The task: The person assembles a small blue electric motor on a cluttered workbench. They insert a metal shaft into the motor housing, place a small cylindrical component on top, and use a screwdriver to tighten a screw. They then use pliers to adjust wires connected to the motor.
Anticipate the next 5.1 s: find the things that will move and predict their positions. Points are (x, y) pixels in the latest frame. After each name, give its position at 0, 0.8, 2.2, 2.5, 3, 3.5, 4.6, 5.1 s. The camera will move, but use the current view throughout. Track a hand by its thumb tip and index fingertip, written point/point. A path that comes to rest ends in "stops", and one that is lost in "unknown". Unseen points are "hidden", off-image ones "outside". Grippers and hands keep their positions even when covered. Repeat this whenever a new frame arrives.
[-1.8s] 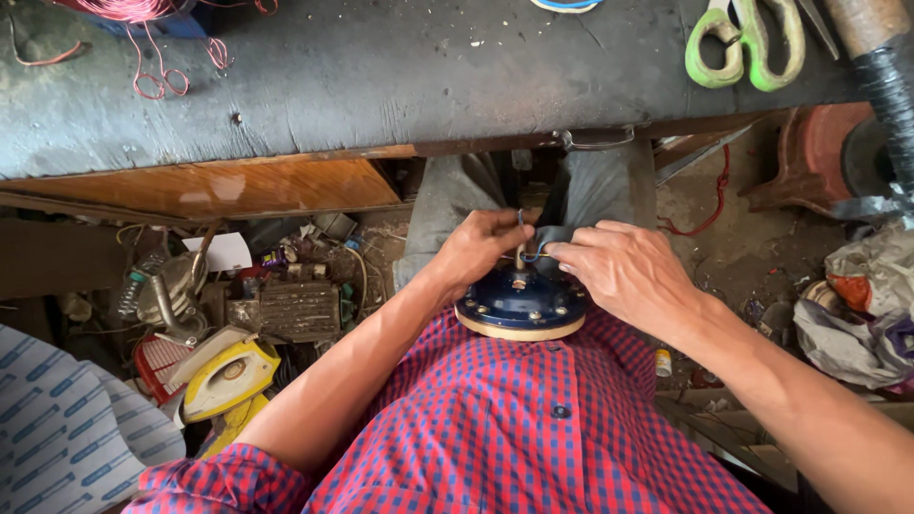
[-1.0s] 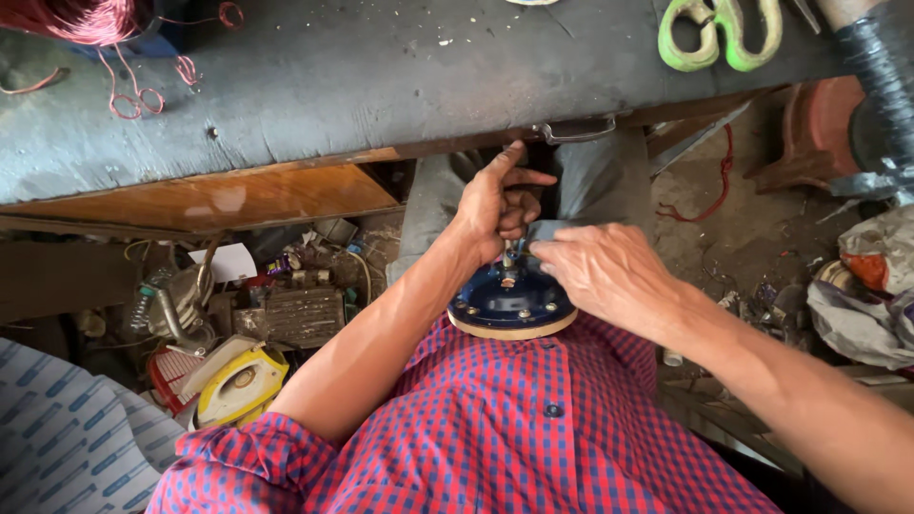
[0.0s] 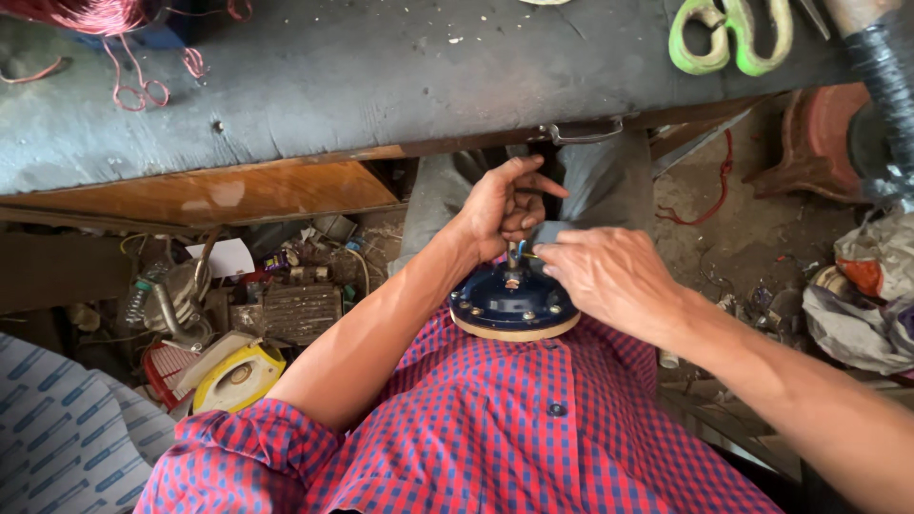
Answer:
right hand: (551, 269)/(545, 251) (558, 268)/(554, 251) (546, 259)/(545, 246) (552, 261)/(533, 244) (546, 265)/(540, 246) (559, 260)/(535, 244) (564, 257)/(539, 245) (551, 276)/(534, 247)

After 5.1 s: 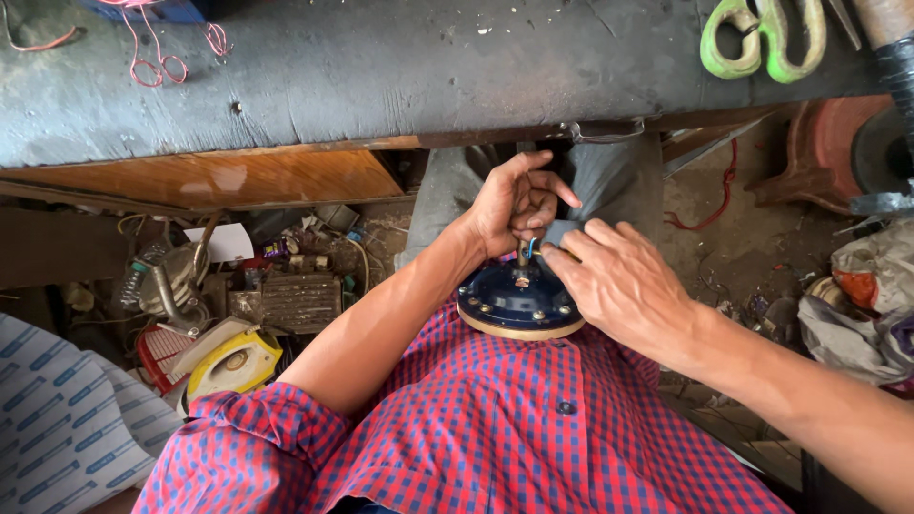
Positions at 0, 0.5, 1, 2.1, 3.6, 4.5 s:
left hand: (542, 149)/(571, 203) (545, 151)/(570, 206) (543, 151)/(571, 205) (541, 149)/(571, 202) (544, 151)/(569, 204) (543, 204)/(554, 180)
right hand: (565, 279)/(549, 249) (566, 268)/(558, 251) (576, 267)/(556, 246) (584, 254)/(558, 242) (567, 266)/(554, 249) (581, 261)/(558, 245)

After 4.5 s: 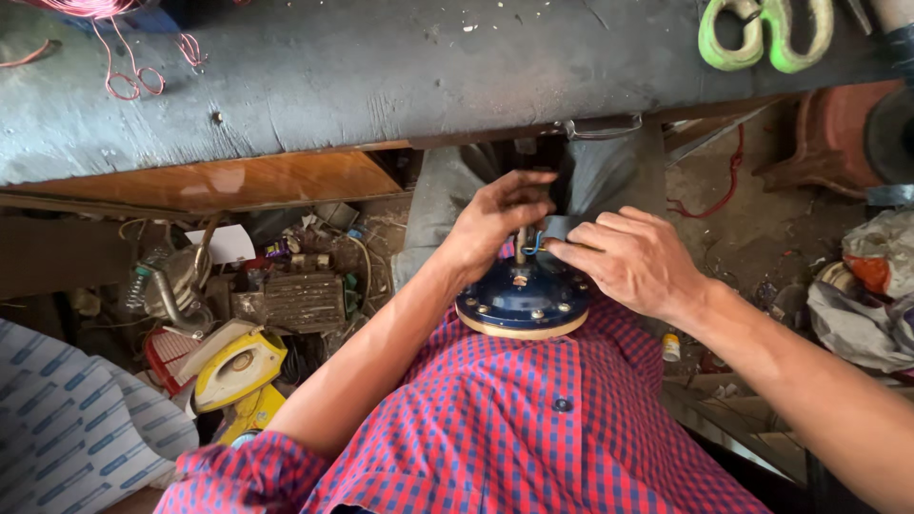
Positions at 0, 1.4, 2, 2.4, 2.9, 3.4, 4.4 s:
left hand: (539, 206)/(551, 181) (535, 227)/(525, 170) (549, 156)/(566, 166) (553, 158)/(569, 182) (545, 155)/(571, 185) (546, 155)/(574, 192) (550, 155)/(573, 195)

